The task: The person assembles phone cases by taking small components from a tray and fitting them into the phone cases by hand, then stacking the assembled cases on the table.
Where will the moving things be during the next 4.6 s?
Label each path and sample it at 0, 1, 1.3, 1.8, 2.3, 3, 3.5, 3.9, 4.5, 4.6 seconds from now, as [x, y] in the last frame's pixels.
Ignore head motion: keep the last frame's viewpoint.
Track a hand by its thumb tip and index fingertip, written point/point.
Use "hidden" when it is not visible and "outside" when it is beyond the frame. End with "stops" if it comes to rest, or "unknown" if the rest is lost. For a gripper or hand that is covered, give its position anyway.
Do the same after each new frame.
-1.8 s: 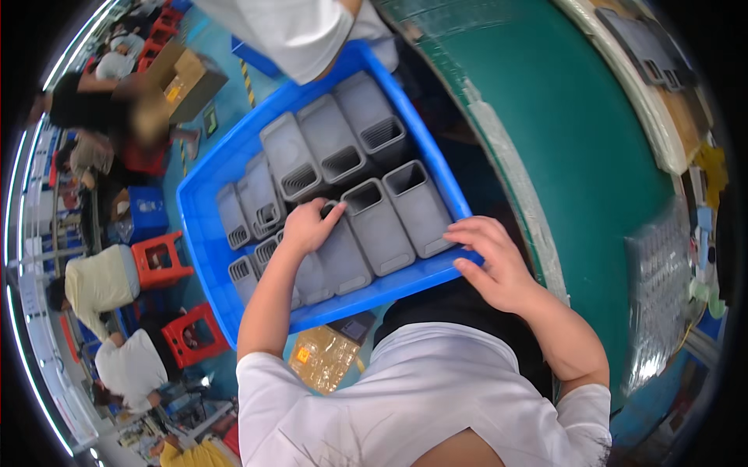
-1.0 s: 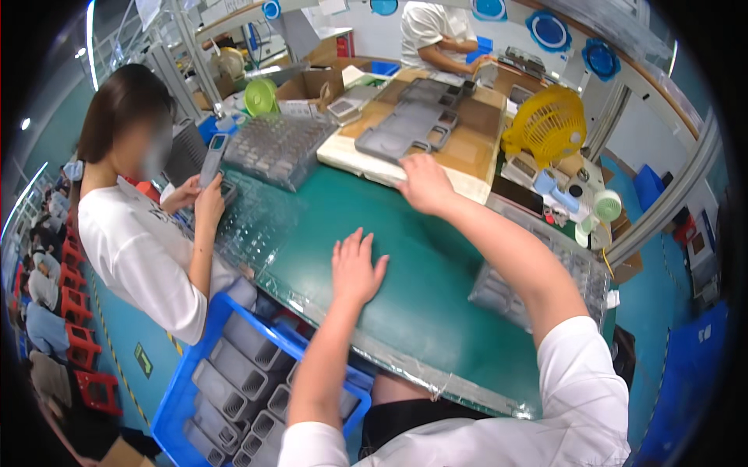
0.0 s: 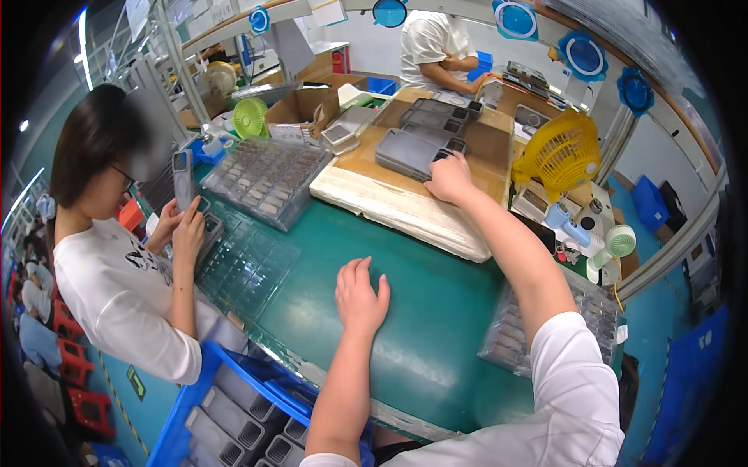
stack of gray phone cases: [411, 154] [431, 131] [422, 209] [476, 416] [443, 414] [460, 422] [464, 426] [468, 416] [481, 409] [481, 409]
gray phone case: hidden hidden hidden hidden [440, 409] [462, 421] [468, 427] [472, 414] [491, 408] [491, 408]
right hand: [426, 186]/[436, 180] [449, 167]/[454, 155] [464, 241]/[469, 226] [505, 389]/[504, 386] [456, 373]/[442, 366] [467, 389]/[458, 380] [483, 391]/[473, 387] [519, 267]/[516, 263] [537, 339]/[533, 335] [537, 420]/[534, 423]

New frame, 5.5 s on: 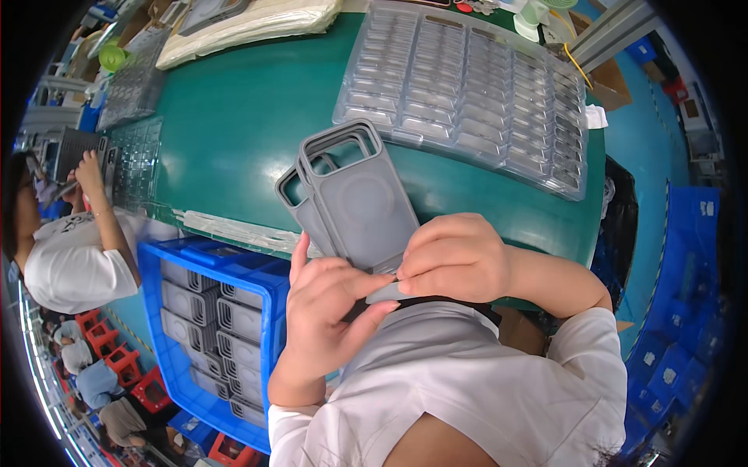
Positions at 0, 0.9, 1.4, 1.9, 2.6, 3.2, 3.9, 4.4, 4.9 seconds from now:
gray phone case: [362, 202] [363, 199] [363, 209] [410, 221] [407, 254] [437, 333] [404, 404] [399, 400] [404, 394]
small gray kickstand strip: [388, 292] [396, 265] [386, 278] [395, 309] hidden hidden [397, 338] [389, 334] [388, 330]
left hand: [392, 304]/[384, 278] [383, 288]/[382, 260] [398, 290]/[327, 232] [408, 318]/[342, 246] [382, 335]/[367, 289] [386, 334]/[385, 314] [371, 338]/[371, 341] [371, 331]/[372, 332] [372, 327]/[386, 343]
right hand: [417, 283]/[410, 284] [408, 265]/[416, 230] [409, 273]/[420, 242] [426, 303]/[410, 269] [417, 321]/[413, 291] [418, 314]/[416, 296] [442, 333]/[459, 343] [427, 324]/[418, 326] [426, 318]/[409, 329]

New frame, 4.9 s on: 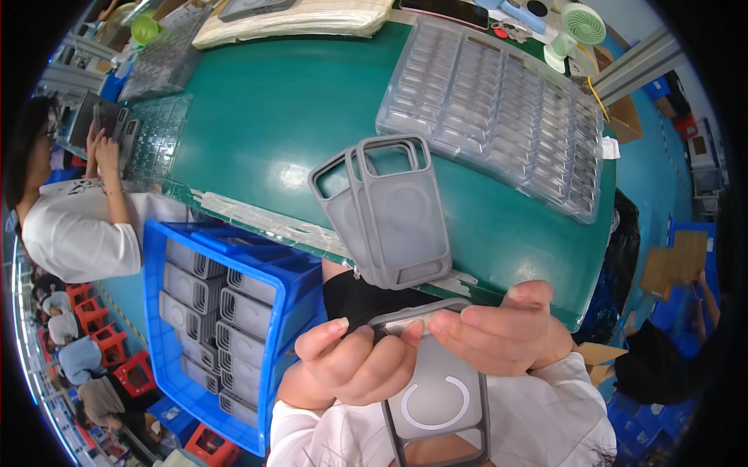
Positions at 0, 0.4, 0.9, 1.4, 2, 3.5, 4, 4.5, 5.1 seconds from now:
gray phone case: [435, 388] [434, 389] [430, 389] [449, 368] [236, 167] [250, 167] stops
gray phone case: [404, 212] [404, 212] [404, 212] [404, 212] [404, 212] [404, 212] [407, 211] [409, 209] [428, 231]
small gray kickstand strip: [421, 325] [416, 324] [412, 325] [417, 295] [251, 198] [261, 200] stops
small gray kickstand strip: hidden hidden hidden hidden hidden [438, 325] [426, 283] [423, 279] [430, 311]
left hand: [395, 326]/[411, 340] [405, 368]/[402, 339] [369, 371]/[370, 368] [389, 309]/[396, 306] [227, 196]/[230, 191] [423, 350]/[425, 327] [407, 297]/[408, 275] [407, 294]/[408, 273] [410, 323]/[388, 268]
right hand: [453, 317]/[437, 327] [449, 323]/[438, 335] [453, 330]/[452, 346] [444, 301]/[453, 298] [551, 93]/[547, 90] [450, 313]/[453, 290] [447, 265]/[439, 240] [439, 272]/[437, 245] [448, 302]/[454, 260]

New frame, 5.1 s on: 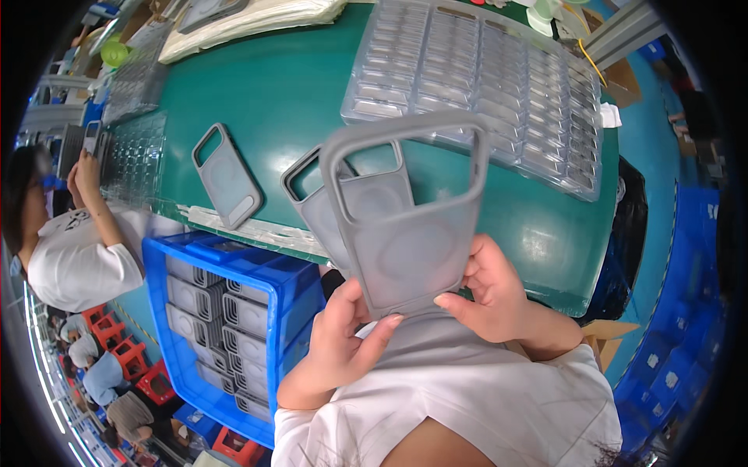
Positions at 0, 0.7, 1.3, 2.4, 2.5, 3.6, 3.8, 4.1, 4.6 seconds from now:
gray phone case: [407, 228] [440, 371] [438, 392] [432, 394] [431, 394] [441, 398] [439, 400] [434, 402] [434, 404]
small gray kickstand strip: [417, 309] [421, 293] [431, 313] [419, 317] [419, 317] [420, 324] [418, 323] [417, 322] [414, 330]
left hand: [399, 322]/[371, 268] [389, 314]/[382, 320] [403, 328]/[404, 331] [397, 318]/[403, 332] [397, 321]/[402, 335] [366, 381]/[383, 354] [382, 385]/[393, 352] [385, 343]/[388, 322] [392, 340]/[399, 344]
right hand: [437, 299]/[440, 253] [447, 296]/[447, 282] [466, 318]/[483, 326] [454, 306]/[433, 321] [454, 306]/[434, 322] [459, 327]/[474, 349] [461, 331]/[474, 349] [458, 324]/[463, 350] [447, 329]/[453, 355]

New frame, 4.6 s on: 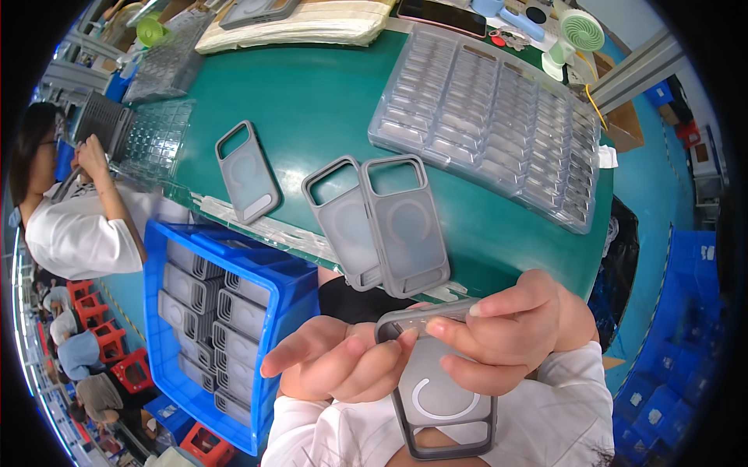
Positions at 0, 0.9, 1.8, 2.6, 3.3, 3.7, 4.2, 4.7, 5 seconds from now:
small gray kickstand strip: [421, 328] [427, 328] [434, 322] [437, 326] [431, 322] [426, 322] stops
left hand: [399, 337]/[406, 340] [406, 322]/[398, 340] [405, 326]/[407, 338] [409, 329]/[407, 339] [404, 323]/[397, 342] [386, 327]/[383, 339] [386, 323]/[389, 332] [397, 314]/[395, 336] [393, 320]/[390, 344]
right hand: [451, 329]/[455, 352] [462, 333]/[468, 358] [464, 317]/[465, 317] [483, 301]/[471, 320] [477, 320]/[485, 328] [480, 322]/[491, 328] [468, 308]/[463, 315] [463, 309]/[458, 316] [461, 310]/[458, 321]

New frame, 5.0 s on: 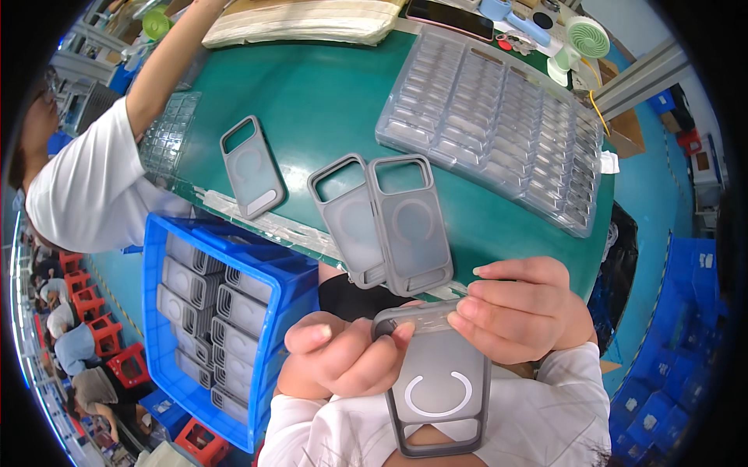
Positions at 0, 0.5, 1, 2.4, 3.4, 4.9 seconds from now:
gray phone case: [437, 383] [437, 376] [437, 377] [445, 380] [442, 381] [422, 337]
small gray kickstand strip: [429, 321] [435, 313] [434, 314] [444, 325] [441, 323] [407, 267]
left hand: [398, 317]/[394, 340] [399, 316]/[411, 312] [406, 316]/[403, 325] [415, 307]/[412, 342] [409, 313]/[413, 331] [386, 273]/[387, 265]
right hand: [465, 308]/[463, 319] [467, 310]/[463, 313] [460, 304]/[460, 308] [481, 329]/[485, 338] [475, 313]/[473, 319] [432, 274]/[431, 262]

